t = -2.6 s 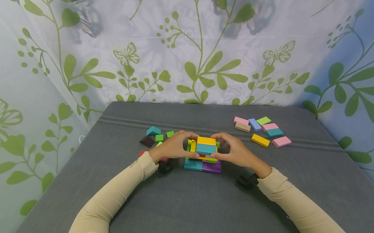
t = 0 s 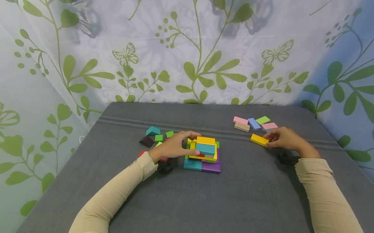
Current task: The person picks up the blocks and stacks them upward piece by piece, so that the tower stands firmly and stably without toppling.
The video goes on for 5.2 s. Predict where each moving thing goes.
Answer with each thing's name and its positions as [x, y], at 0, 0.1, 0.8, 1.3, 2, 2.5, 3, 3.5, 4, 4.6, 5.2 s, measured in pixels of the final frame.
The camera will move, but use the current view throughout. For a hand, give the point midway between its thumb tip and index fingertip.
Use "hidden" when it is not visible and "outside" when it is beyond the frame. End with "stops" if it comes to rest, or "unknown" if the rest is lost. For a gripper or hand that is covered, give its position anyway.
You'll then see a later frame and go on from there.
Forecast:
yellow rectangular block: [259, 140] [259, 140] [247, 132] [235, 130] [213, 135] [207, 138] stops
natural wood block: [242, 126] [242, 126] [242, 126] [242, 126] [242, 126] [242, 126] [242, 126] [242, 126] [242, 126] [242, 129] [231, 129]
right hand: [268, 143] [268, 143] [257, 135] [245, 133] [222, 137] [216, 140] [215, 140] [218, 137] [245, 123] [250, 132] [239, 132]

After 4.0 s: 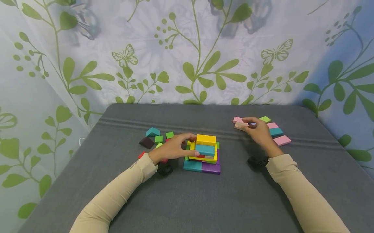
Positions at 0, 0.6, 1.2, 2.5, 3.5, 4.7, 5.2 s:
natural wood block: [240, 126] [242, 130] [230, 130] [208, 149] [206, 147] stops
right hand: [244, 124] [250, 132] [239, 132] [219, 153] [217, 145] [238, 129] [248, 121]

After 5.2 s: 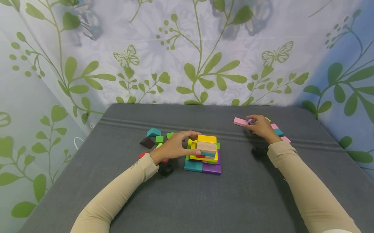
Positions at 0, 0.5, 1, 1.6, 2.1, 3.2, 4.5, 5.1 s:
pink rectangular block: [241, 122] [239, 123] [229, 123] [216, 132] [207, 137] stops
pink rectangular block: [286, 139] [286, 139] [286, 139] [286, 139] [286, 139] [286, 139] [286, 139] [279, 141]
right hand: [248, 122] [247, 125] [236, 126] [225, 134] [216, 139] [241, 127] [289, 142] [286, 142]

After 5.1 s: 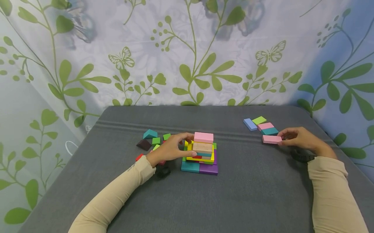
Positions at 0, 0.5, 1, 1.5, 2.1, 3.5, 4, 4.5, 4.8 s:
pink rectangular block: [272, 139] [257, 129] [239, 128] [225, 131] [210, 139] [203, 144] stops
right hand: [282, 141] [268, 132] [250, 131] [236, 134] [222, 143] [214, 143] [213, 143] [219, 137] [239, 125]

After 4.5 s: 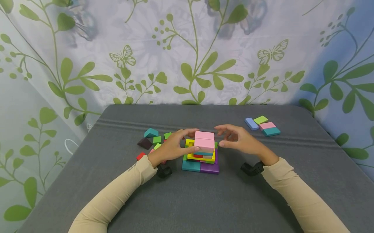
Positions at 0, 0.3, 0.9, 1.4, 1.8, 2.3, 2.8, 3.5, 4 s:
light blue rectangular block: [251, 124] [251, 123] [251, 123] [249, 125] [245, 118] [233, 115] [216, 123] [205, 132] [205, 132]
right hand: [221, 136] [240, 125] [258, 126] [257, 128] [254, 121] [242, 117] [226, 126] [216, 135] [215, 135]

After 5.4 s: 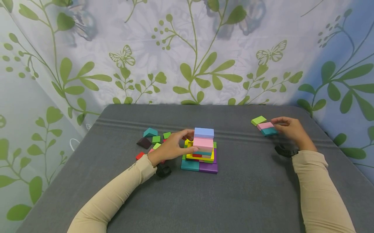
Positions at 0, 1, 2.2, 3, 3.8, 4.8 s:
teal rectangular block: [269, 131] [271, 134] [232, 124] [207, 141] stops
right hand: [276, 123] [280, 135] [241, 126] [216, 143] [213, 142] [210, 139]

